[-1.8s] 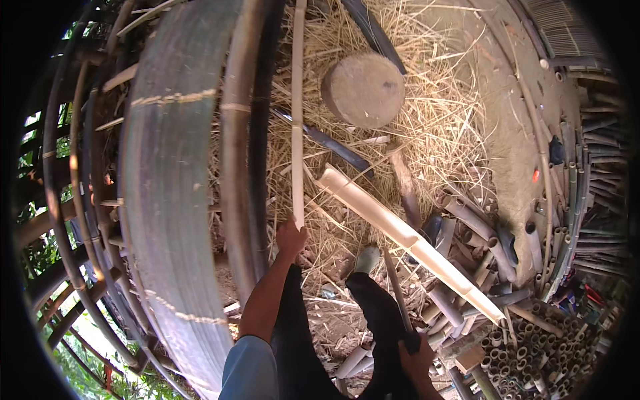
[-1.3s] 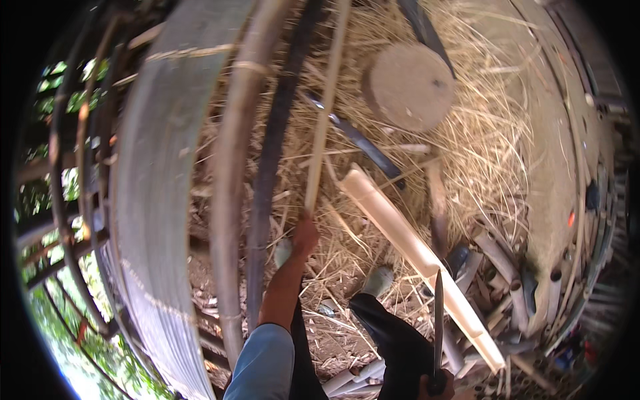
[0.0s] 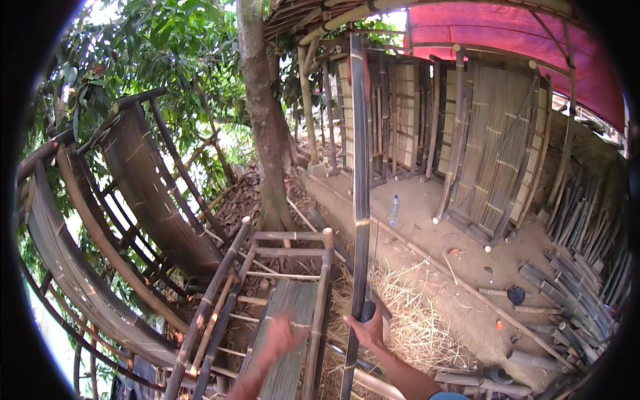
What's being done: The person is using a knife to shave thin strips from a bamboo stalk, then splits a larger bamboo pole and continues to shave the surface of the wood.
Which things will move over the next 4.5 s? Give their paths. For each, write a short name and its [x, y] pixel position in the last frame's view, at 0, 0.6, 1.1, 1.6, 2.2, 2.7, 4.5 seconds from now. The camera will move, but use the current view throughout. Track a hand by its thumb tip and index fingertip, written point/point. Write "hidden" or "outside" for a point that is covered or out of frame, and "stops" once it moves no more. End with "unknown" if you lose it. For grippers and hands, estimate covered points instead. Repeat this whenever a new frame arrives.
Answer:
black-handled knife: [371, 290] [364, 332] [338, 320] [337, 316] [352, 343] [352, 337] outside
dark bamboo slat split into thin strips: [361, 225] [298, 271] [306, 274] [318, 276] [341, 289] [352, 299] hidden
left hand: [310, 331]/[293, 312] [279, 207]/[284, 215] [298, 216]/[298, 222] [310, 211]/[307, 218] [340, 236]/[336, 235] [350, 277]/[346, 276] unknown
right hand: [345, 317]/[362, 308] [354, 348]/[364, 340] [336, 352]/[349, 342] [340, 349]/[350, 337] [349, 363]/[361, 358] [344, 363]/[349, 360] outside

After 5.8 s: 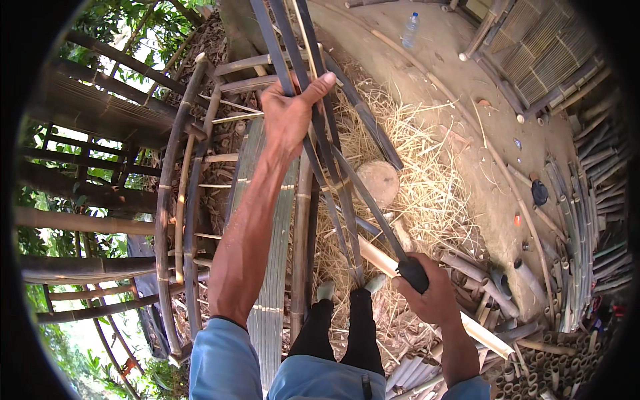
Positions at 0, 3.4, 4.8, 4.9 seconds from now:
black-handled knife: [380, 220] [371, 286] [401, 204] [394, 201]
dark bamboo slat split into thin strips: [315, 135] [332, 192] [352, 220] [355, 220]
left hand: [334, 77]/[323, 88] [311, 62]/[311, 71] [338, 175]/[339, 179] [354, 179]/[356, 178]
right hand: [396, 280]/[405, 257] [386, 305]/[390, 299] [366, 228]/[381, 209] [351, 239]/[374, 211]

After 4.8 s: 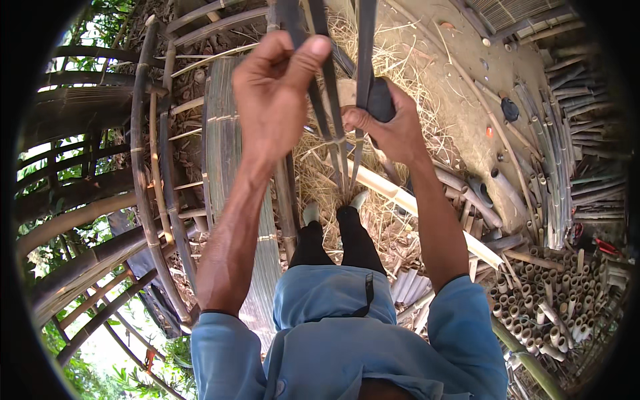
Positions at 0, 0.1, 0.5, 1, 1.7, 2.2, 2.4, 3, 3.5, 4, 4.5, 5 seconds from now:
black-handled knife: [376, 85] [369, 82] [441, 101] [390, 103] [386, 78] [408, 105] [419, 105] [410, 124] [411, 136] [488, 125] hidden hidden
dark bamboo slat split into thin strips: [335, 95] [339, 93] [405, 138] [347, 95] [350, 102] [373, 98] [369, 105] [386, 78] [416, 89] [455, 103] [481, 99] [404, 87]
left hand: [323, 44]/[322, 52] [338, 41]/[338, 45] [165, 108]/[174, 111] [323, 78]/[338, 79] [351, 116]/[348, 104] [391, 112]/[394, 109] [348, 95]/[351, 94] [386, 98]/[398, 90] [418, 109]/[407, 77] [428, 171]/[391, 102] [447, 153]/[423, 150] [393, 151]/[368, 152]
right hand: [348, 109]/[358, 94] [336, 118]/[352, 97] [406, 113]/[417, 105] [357, 137]/[370, 116] [356, 161]/[378, 132] [371, 165]/[392, 136] [366, 167]/[391, 130] [371, 155]/[388, 132] [382, 153]/[400, 132] [448, 127]/[464, 104] unknown

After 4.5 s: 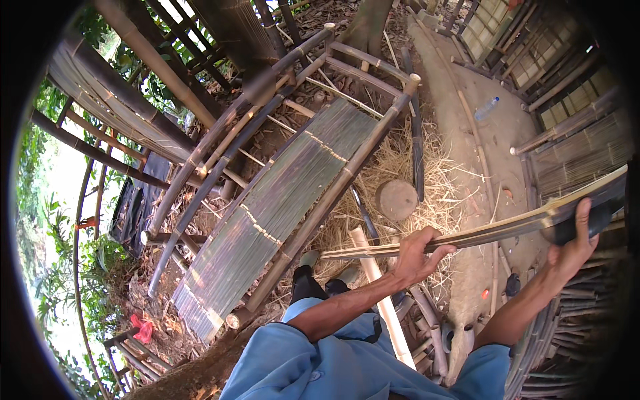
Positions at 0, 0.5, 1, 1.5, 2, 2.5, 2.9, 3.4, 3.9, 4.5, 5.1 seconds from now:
black-handled knife: [590, 215] [562, 163] [392, 247] [337, 263] [345, 251] [328, 247] [328, 243] [324, 242] [323, 241] [326, 238] [326, 228]
dark bamboo slat split into thin strips: [490, 232] [450, 203] [256, 160] [247, 162] [254, 170] [254, 173] [253, 176] [253, 177] [254, 179] [258, 174] [258, 174]
wide dark bamboo slat with pale inner side: [212, 180] [212, 180] [212, 180] [212, 180] [212, 180] [212, 180] [212, 180] [212, 180] [212, 180] [212, 180] [207, 122]
left hand: [451, 250]/[438, 242] [426, 221]/[409, 218] [246, 187]/[239, 191] [236, 185]/[229, 192] [241, 195]/[237, 200] [247, 197]/[243, 201] [241, 198]/[241, 203] [245, 202]/[244, 205] [246, 202]/[245, 205] [214, 199]/[204, 183] [207, 188]/[204, 181]
right hand: [586, 202]/[588, 192] [541, 160]/[537, 164] [374, 273]/[376, 275] [324, 285]/[334, 290] [333, 279]/[344, 284] [318, 273]/[335, 273] [318, 271]/[335, 269] [315, 269]/[330, 266] [314, 267]/[330, 263] [318, 266]/[332, 264] [314, 253]/[324, 253]

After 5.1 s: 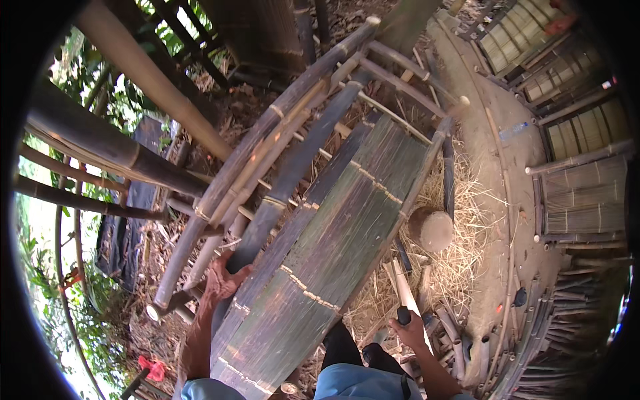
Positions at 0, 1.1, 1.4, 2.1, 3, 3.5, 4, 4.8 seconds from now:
black-handled knife: [398, 292] [553, 336] [502, 318] [495, 315] [479, 309] [431, 314] [449, 324] [450, 289]
wide dark bamboo slat with pale inner side: [272, 205] [465, 310] [523, 336] [571, 346] hidden outside [495, 326] [529, 315]
right hand: [390, 321]/[399, 319] [481, 383]/[508, 363] [475, 355]/[485, 341] [476, 354]/[487, 339] [466, 333]/[476, 323] [429, 329]/[439, 321] [442, 334]/[449, 330] [446, 305]/[451, 295]

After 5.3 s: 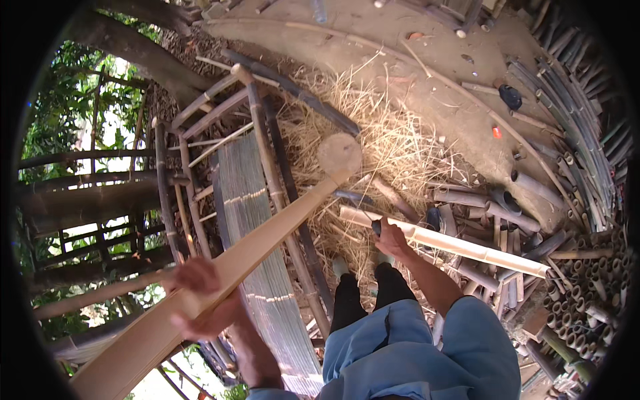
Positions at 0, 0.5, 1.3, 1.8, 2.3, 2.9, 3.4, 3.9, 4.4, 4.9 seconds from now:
black-handled knife: [371, 220] [391, 210] [393, 224] [392, 222] [336, 228] [283, 241] [294, 240] [301, 239] [303, 241] [298, 237]
wide dark bamboo slat with pale inner side: [240, 260] [230, 286] [249, 283] [203, 256] [232, 261] [249, 279] [249, 285] stops
right hand: [376, 236]/[383, 223] [387, 237]/[392, 226] [396, 244]/[395, 231] [395, 247]/[405, 247] [340, 244]/[348, 236] [318, 253]/[317, 244] [322, 258]/[322, 244] [326, 251]/[327, 239] [324, 257]/[323, 245] [327, 253]/[329, 240]

